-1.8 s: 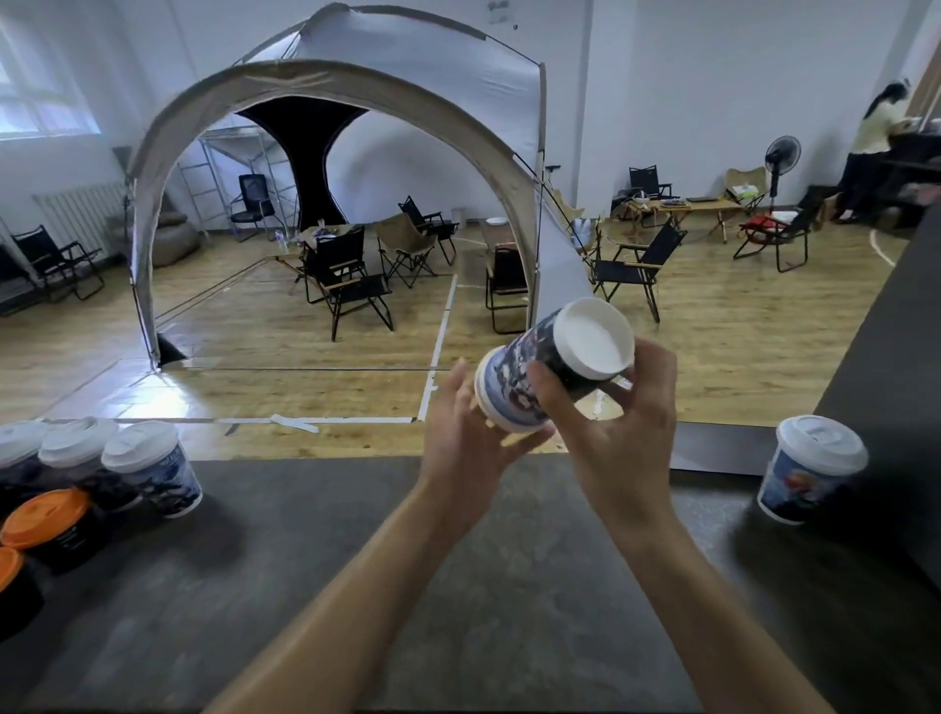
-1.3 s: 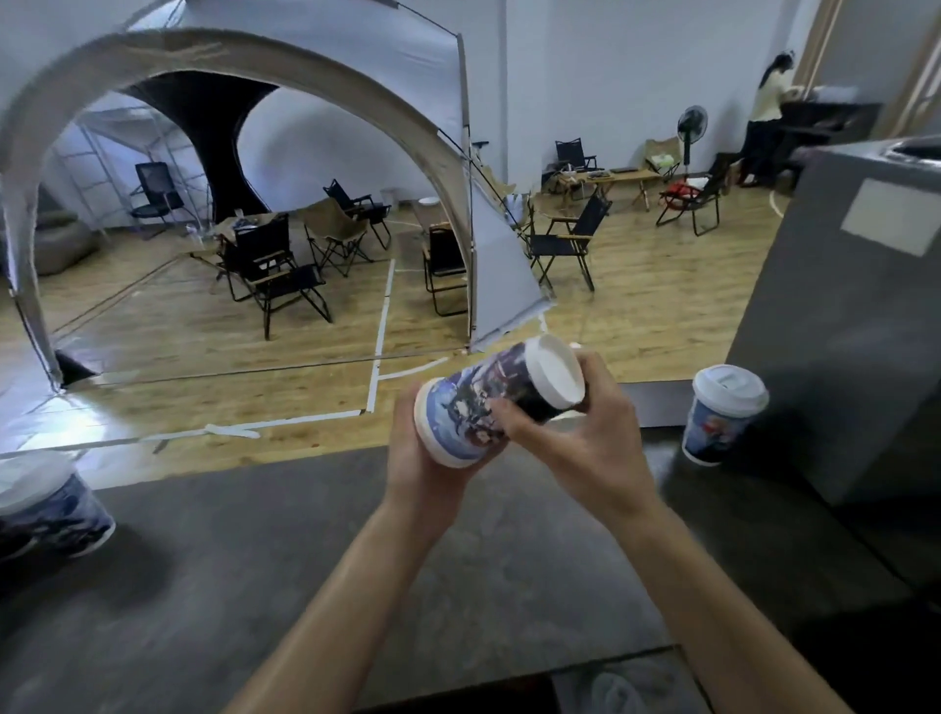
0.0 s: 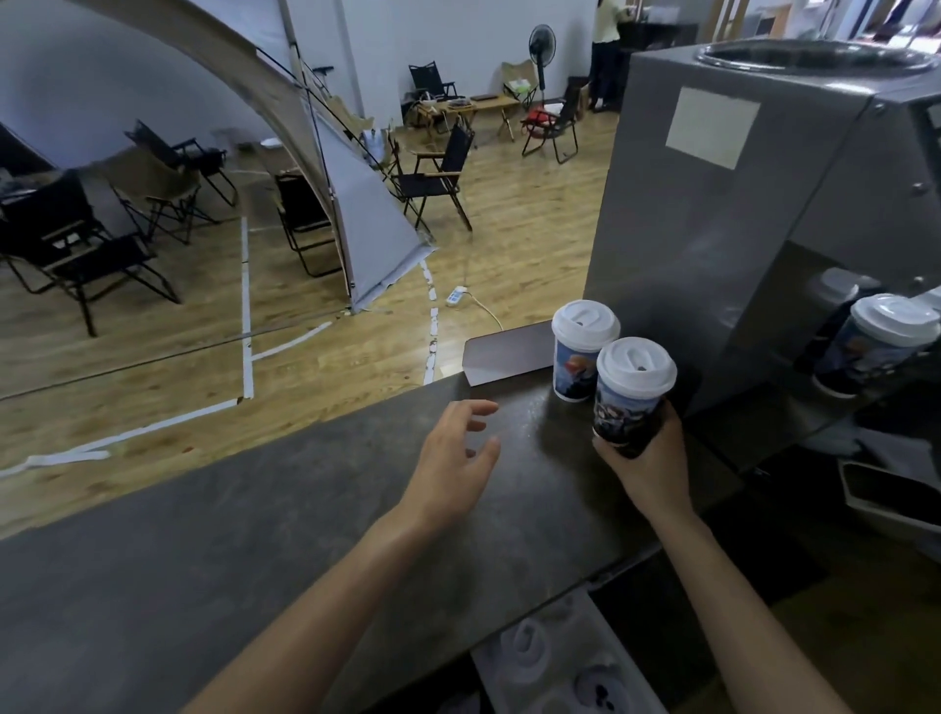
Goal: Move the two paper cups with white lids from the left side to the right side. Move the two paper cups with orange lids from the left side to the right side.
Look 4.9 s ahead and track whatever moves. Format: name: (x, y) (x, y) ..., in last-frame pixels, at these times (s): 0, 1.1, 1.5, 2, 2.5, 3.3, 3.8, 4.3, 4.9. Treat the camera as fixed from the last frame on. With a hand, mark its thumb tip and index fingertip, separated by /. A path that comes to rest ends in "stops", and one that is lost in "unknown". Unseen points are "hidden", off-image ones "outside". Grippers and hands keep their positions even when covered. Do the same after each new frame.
white-lidded illustrated paper cup: outside outside outside outside (265, 509) (350, 498) (356, 496) (378, 507) (391, 508)
orange-lidded black paper cup: outside outside outside outside (129, 599) (244, 539) stops
orange-lidded black paper cup: outside outside outside outside (16, 672) (131, 601) (128, 613) (124, 626) (124, 626)
left hand: (494, 436)/(495, 406) outside outside outside (80, 649)/(90, 579) (212, 604)/(216, 490) (207, 642)/(191, 501) (353, 499)/(315, 439) (327, 484)/(356, 461)
right hand: (595, 445)/(649, 405) outside outside outside (205, 555)/(247, 458) (316, 536)/(347, 451) (313, 554)/(366, 443) (341, 573)/(380, 481) (351, 574)/(388, 489)

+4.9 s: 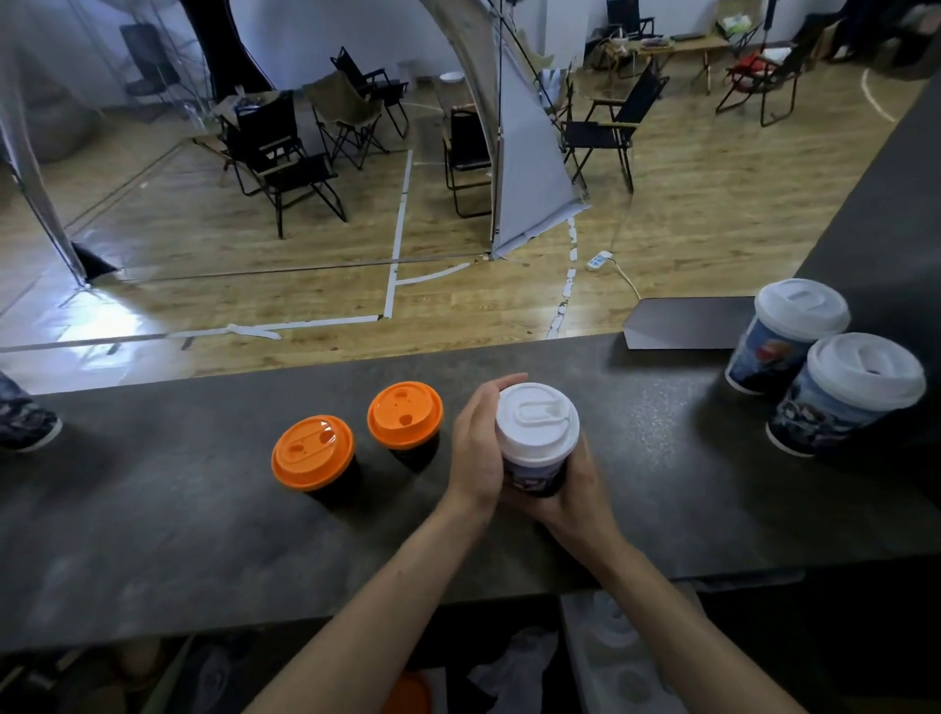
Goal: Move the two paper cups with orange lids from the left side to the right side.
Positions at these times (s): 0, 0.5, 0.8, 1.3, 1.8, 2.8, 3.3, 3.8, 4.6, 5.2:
white-lidded illustrated paper cup: (535, 439) (534, 432) (535, 435) (546, 428) (551, 427) (555, 428) (563, 427) (567, 430) (578, 425) (560, 420)
left hand: (493, 397)/(523, 385) (487, 387)/(527, 385) (484, 385)/(525, 391) (500, 388)/(535, 401) (518, 375)/(548, 384) (522, 372)/(561, 391) (522, 381)/(561, 394) (532, 379)/(567, 396) (534, 379)/(572, 391) (522, 372)/(546, 384)
right hand: (494, 483)/(538, 421) (494, 481)/(531, 417) (490, 482)/(525, 423) (505, 476)/(543, 421) (512, 477)/(547, 413) (511, 476)/(549, 413) (513, 468)/(560, 410) (529, 480)/(555, 418) (537, 481)/(566, 414) (535, 484)/(559, 428)

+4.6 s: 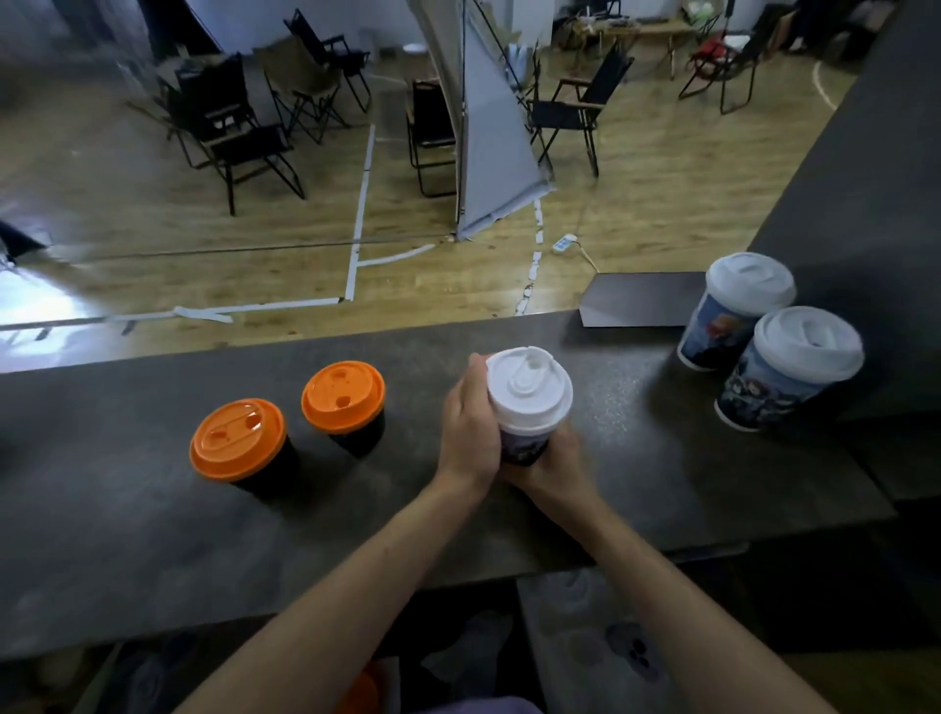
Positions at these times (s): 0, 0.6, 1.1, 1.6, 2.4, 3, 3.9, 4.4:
white-lidded illustrated paper cup: (526, 403) (508, 398) (521, 243) (522, 128) (509, 119) (536, 119) (533, 52) (536, 72)
left hand: (480, 355)/(520, 368) (468, 349)/(493, 360) (513, 117)/(515, 151) outside/(510, 49) outside/(523, 61) outside/(556, 49) outside outside
right hand: (485, 463)/(517, 393) (483, 466)/(510, 407) (534, 248)/(486, 281) (494, 160)/(553, 124) (516, 128)/(478, 191) (591, 88)/(468, 160) (603, 41)/(480, 148) (608, 35)/(467, 148)

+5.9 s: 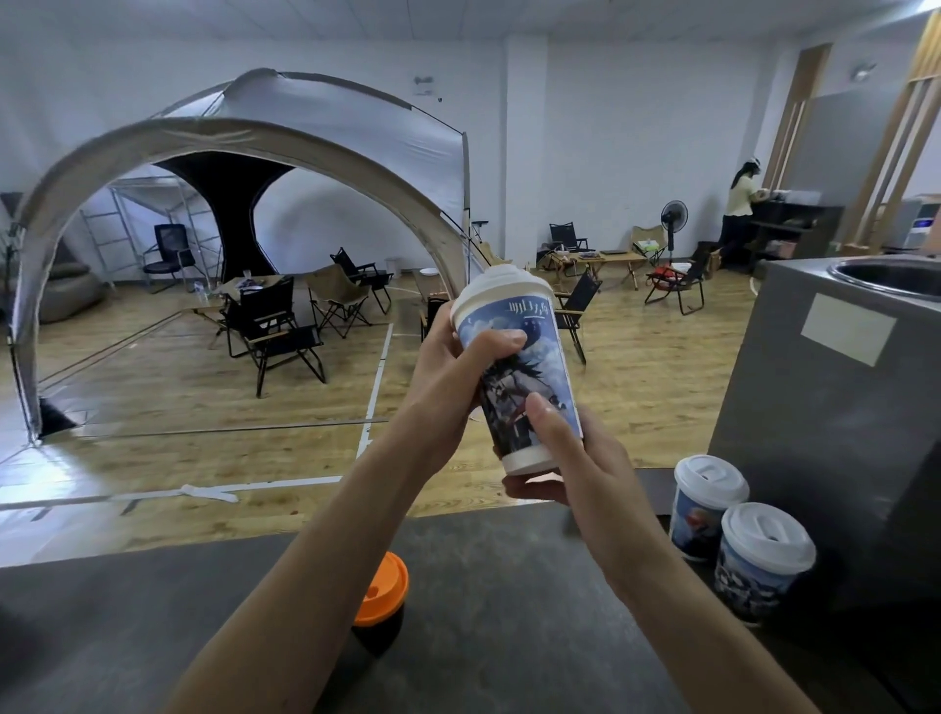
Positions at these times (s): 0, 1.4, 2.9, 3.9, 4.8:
white-lidded illustrated paper cup: (518, 371) (514, 365) (531, 369) (508, 476) (846, 655)
left hand: (524, 346)/(505, 308) (512, 315)/(510, 303) (494, 333)/(477, 339) (440, 443)/(488, 445) (745, 591)/(752, 520)
right hand: (525, 396)/(512, 393) (555, 371)/(487, 413) (531, 395)/(579, 380) (511, 488)/(561, 444) (790, 706)/(837, 651)

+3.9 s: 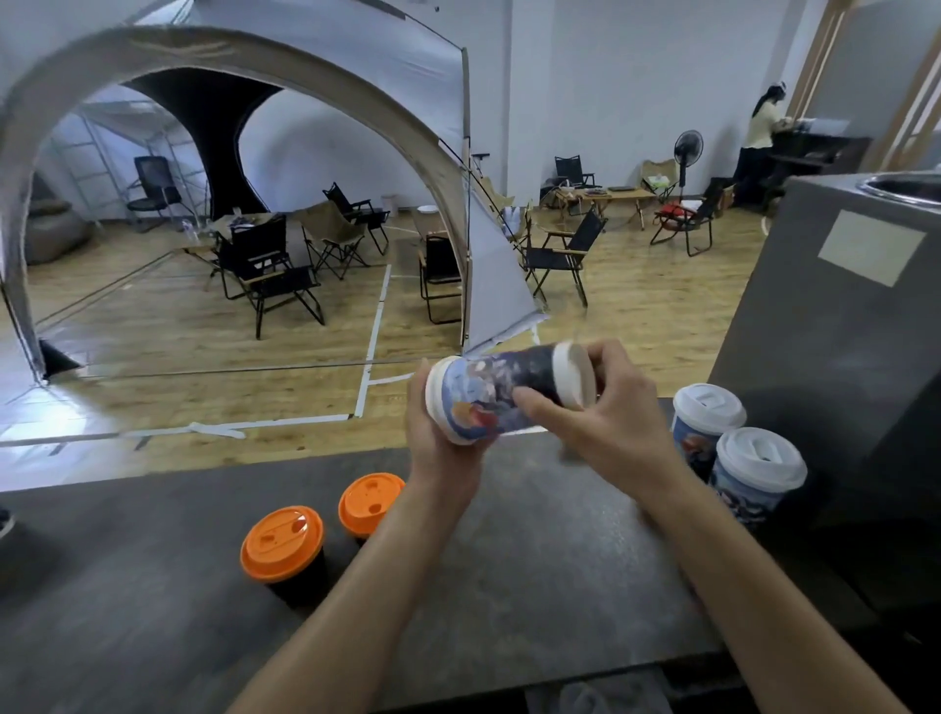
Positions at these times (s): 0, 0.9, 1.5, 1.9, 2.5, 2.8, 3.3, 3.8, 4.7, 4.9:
white-lidded illustrated paper cup: (509, 392) (824, 560) (823, 541) (823, 542) (809, 539) stops
orange-lidded black paper cup: (373, 511) (373, 511) (373, 511) (373, 511) (373, 511) (373, 511) (385, 515) (545, 552) (551, 551) (552, 549)
orange-lidded black paper cup: (287, 555) (287, 555) (287, 555) (287, 555) (287, 555) (287, 555) (318, 544) (408, 538) (400, 542) (400, 542)
left hand: (439, 363)/(488, 365) (735, 506)/(748, 441) (743, 487)/(779, 441) (741, 508)/(765, 438) (531, 540)/(521, 488) (388, 473)/(334, 438) (344, 557)/(326, 482) (455, 557)/(419, 475) (516, 509)/(538, 509) (522, 502)/(551, 513)
right hand: (512, 401)/(563, 361) (767, 605)/(817, 558) (773, 587)/(821, 537) (770, 608)/(839, 563) (569, 584)/(593, 556) (464, 575)/(478, 521) (364, 556)/(403, 471) (519, 591)/(549, 518) (526, 598)/(556, 532) (524, 591)/(556, 528)

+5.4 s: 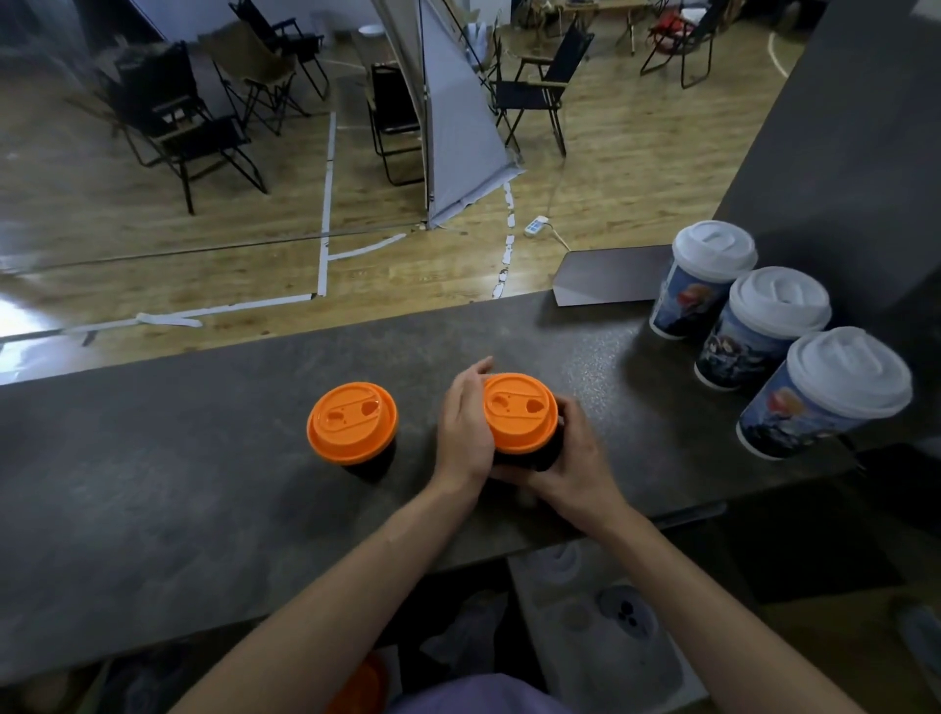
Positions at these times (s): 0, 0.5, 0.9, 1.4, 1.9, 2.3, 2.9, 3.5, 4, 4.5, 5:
left hand: (477, 375)/(498, 367) (484, 381)/(510, 379) (484, 377)/(518, 381) (481, 384)/(521, 387) (482, 376)/(517, 382) (487, 373)/(514, 398) (477, 379)/(516, 389) (473, 377)/(513, 397) (475, 384)/(514, 398) (484, 382)/(521, 383) (477, 388)/(518, 400)

